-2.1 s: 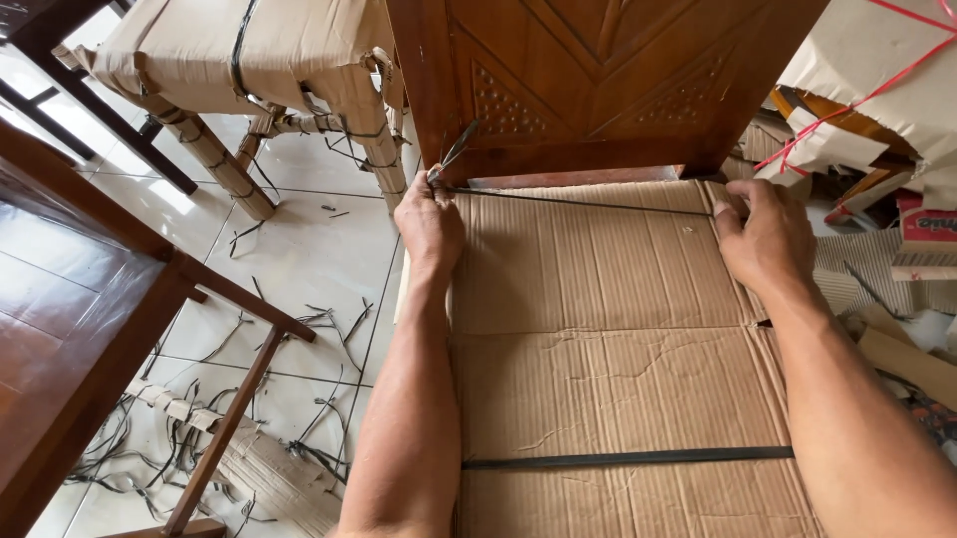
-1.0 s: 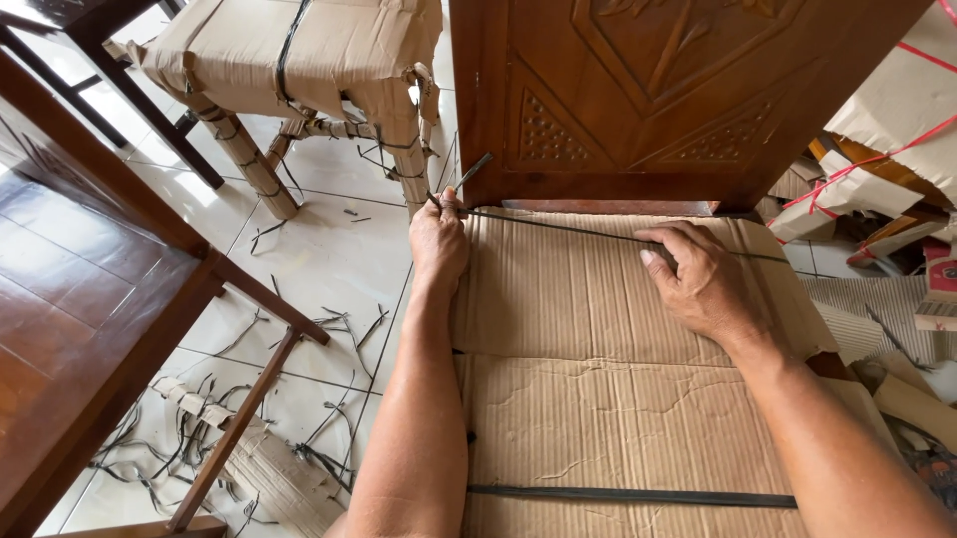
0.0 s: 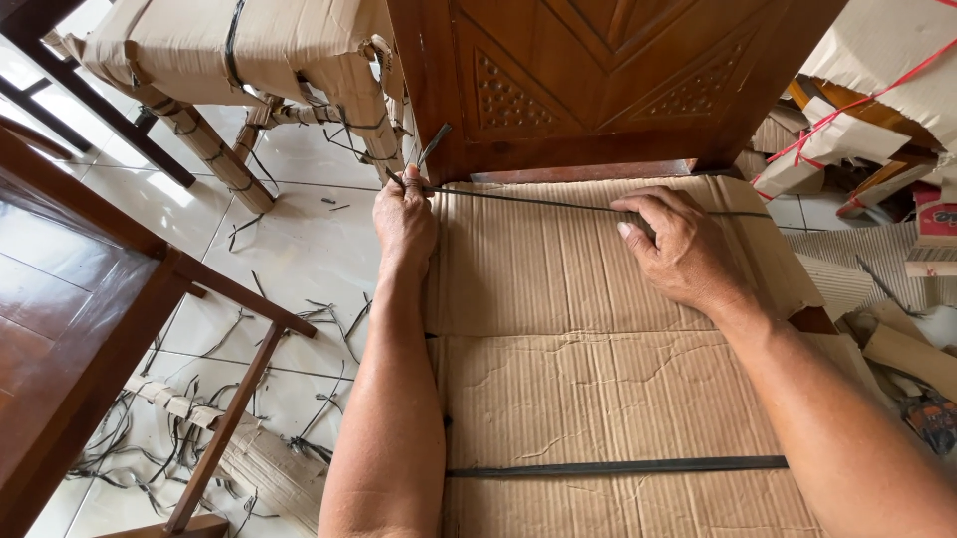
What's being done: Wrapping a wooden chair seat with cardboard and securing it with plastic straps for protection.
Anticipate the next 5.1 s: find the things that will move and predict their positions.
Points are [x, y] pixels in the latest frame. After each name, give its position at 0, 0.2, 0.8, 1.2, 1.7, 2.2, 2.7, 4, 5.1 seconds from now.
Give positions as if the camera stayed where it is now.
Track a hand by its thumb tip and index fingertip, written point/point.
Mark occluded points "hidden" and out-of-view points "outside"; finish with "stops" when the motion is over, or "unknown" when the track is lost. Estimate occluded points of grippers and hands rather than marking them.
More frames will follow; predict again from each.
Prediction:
thin black plastic strap: [576, 205] [562, 203] [545, 197] [568, 202] [566, 200] [581, 204] [584, 202] [578, 213] [570, 218]
left hand: [409, 168]/[432, 194] [407, 167]/[430, 193] [405, 166]/[430, 195] [409, 169]/[437, 202] [413, 176]/[440, 197] [408, 173]/[439, 184] [403, 169]/[435, 184] [391, 203]/[409, 230] [362, 205]/[391, 219]
right hand: [626, 230]/[617, 211] [632, 231]/[619, 207] [608, 211]/[600, 188] [442, 173]/[445, 178] [430, 173]/[436, 198] [450, 221]/[458, 219] [456, 210]/[461, 214] [452, 185]/[465, 202] [438, 159]/[437, 189]

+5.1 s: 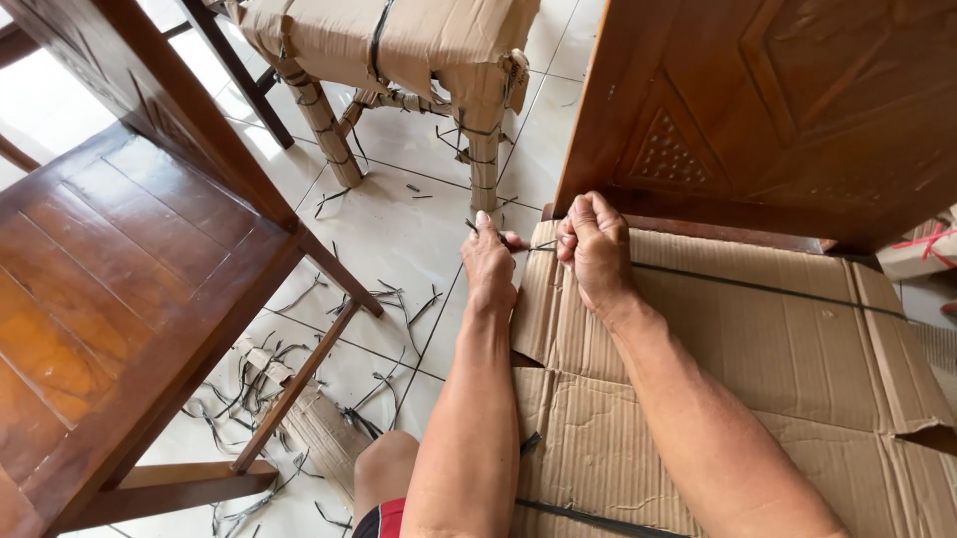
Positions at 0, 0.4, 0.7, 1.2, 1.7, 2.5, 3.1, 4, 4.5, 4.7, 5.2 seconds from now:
thin black plastic strap: [695, 276] [704, 276] [706, 277] [704, 276] [712, 280] [717, 282] [721, 283] [716, 281] stops
left hand: [476, 217]/[500, 234] [485, 201]/[509, 230] [501, 195]/[518, 232] [549, 252]/[542, 228] [541, 229]/[539, 235] [537, 230]/[535, 237] [535, 226]/[529, 234] [527, 219]/[517, 210] [522, 242]/[486, 188] stops
right hand: [579, 195]/[572, 224] [570, 197]/[562, 228] [563, 195]/[558, 230] [560, 197]/[552, 226] [554, 224]/[537, 222] [551, 249]/[531, 222] [558, 233]/[558, 243] [539, 238]/[539, 237] [538, 235]/[544, 241] [540, 239]/[546, 241] [538, 242]/[532, 239]

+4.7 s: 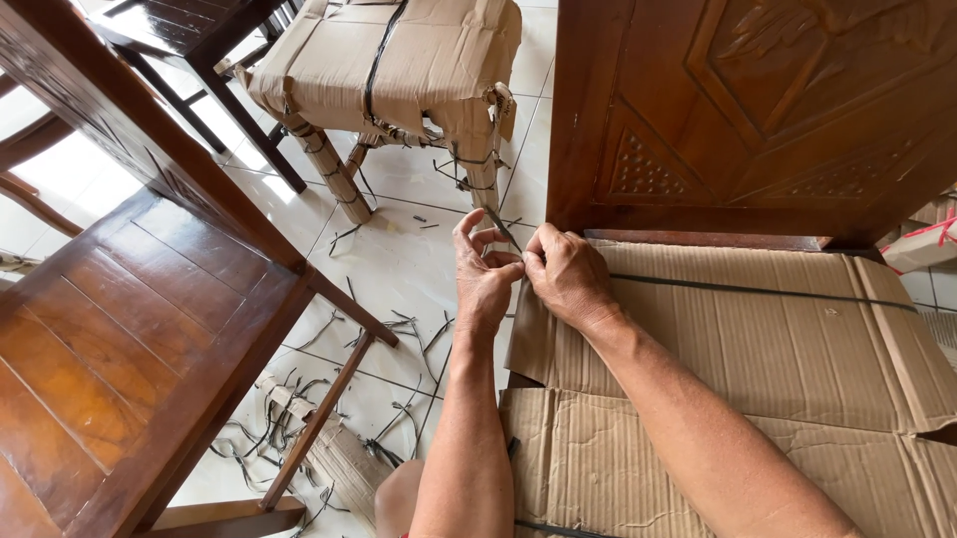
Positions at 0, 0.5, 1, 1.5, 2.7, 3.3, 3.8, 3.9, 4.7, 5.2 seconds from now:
left hand: [519, 270]/[478, 212] [517, 268]/[474, 214] [517, 266]/[479, 211] [516, 263]/[514, 254] [523, 270]/[524, 274] [522, 268]/[521, 275] [515, 270]/[516, 272] stops
right hand: [530, 261]/[537, 262] [530, 264]/[524, 262] [535, 263]/[529, 259] [534, 259]/[533, 263] [534, 260]/[529, 265] [534, 260]/[529, 264] [534, 260]/[528, 263] [534, 260]/[528, 263] [533, 255]/[529, 261] [539, 253]/[523, 243]

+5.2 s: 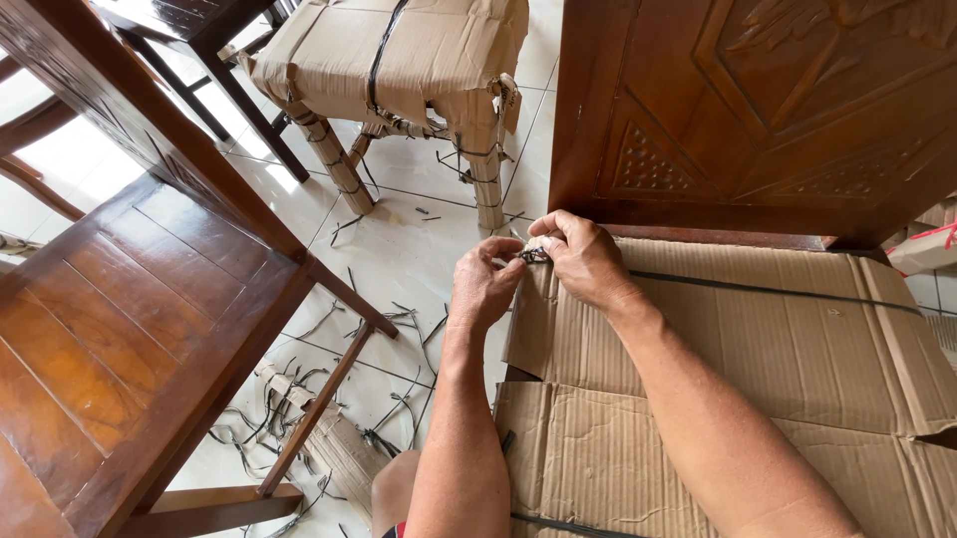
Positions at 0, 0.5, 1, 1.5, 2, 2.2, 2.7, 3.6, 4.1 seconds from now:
left hand: [518, 267]/[522, 257] [522, 256]/[520, 246] [521, 268]/[506, 241] [517, 249]/[520, 244] [510, 252]/[512, 237] [516, 249]/[506, 233] [515, 249]/[511, 242] [518, 251]/[521, 241] [516, 254]/[521, 247]
right hand: [544, 244]/[528, 234] [541, 238]/[531, 234] [534, 261]/[536, 259] [548, 257]/[531, 244] [541, 249]/[528, 223] [539, 258]/[538, 248] [538, 249]/[534, 254] [533, 253]/[535, 257] [537, 249]/[541, 251]

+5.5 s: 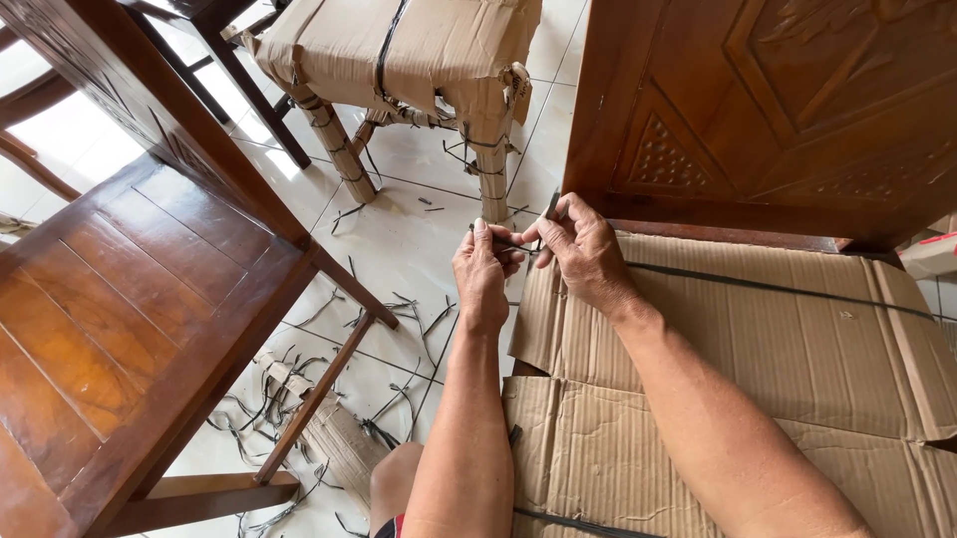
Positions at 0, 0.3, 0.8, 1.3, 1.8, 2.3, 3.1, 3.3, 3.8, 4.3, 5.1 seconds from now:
left hand: [475, 221]/[502, 235] [465, 223]/[491, 237] [557, 249]/[554, 241] [533, 217]/[534, 224] [520, 250]/[516, 231] [549, 265]/[540, 249] [522, 256]/[519, 266] [518, 251]/[519, 257] [505, 233]/[509, 248] [490, 224]/[496, 239] [493, 216]/[499, 238]
right hand: [538, 218]/[538, 228] [561, 202]/[554, 222] [570, 192]/[557, 211] [532, 241]/[523, 237] [544, 215]/[540, 244] [549, 212]/[545, 242] [549, 213]/[544, 240] [550, 212]/[547, 239] [551, 209]/[547, 237] [543, 221]/[551, 249] [548, 207]/[539, 233]

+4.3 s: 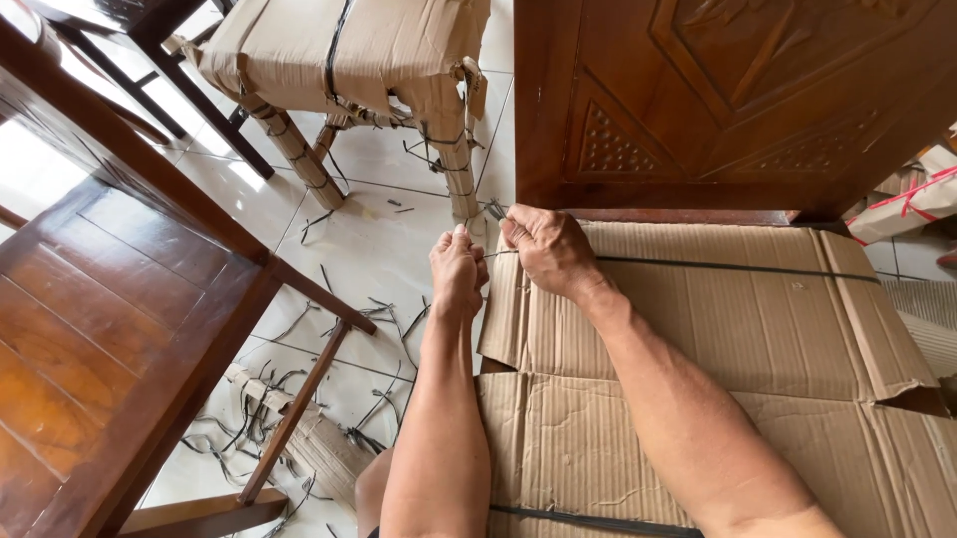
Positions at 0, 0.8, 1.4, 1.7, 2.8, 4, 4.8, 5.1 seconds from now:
left hand: [454, 227]/[461, 242] [455, 219]/[463, 241] [518, 247]/[511, 239] [508, 233]/[514, 241] [458, 243]/[457, 226] [479, 235]/[484, 243] [483, 231]/[492, 243] [490, 237]/[497, 235]
right hand: [502, 221]/[512, 249] [504, 207]/[497, 234] [495, 208]/[490, 224] [494, 207]/[487, 221] [491, 248]/[495, 253] [494, 235]/[496, 250] [496, 229]/[497, 239] [501, 209]/[498, 224]

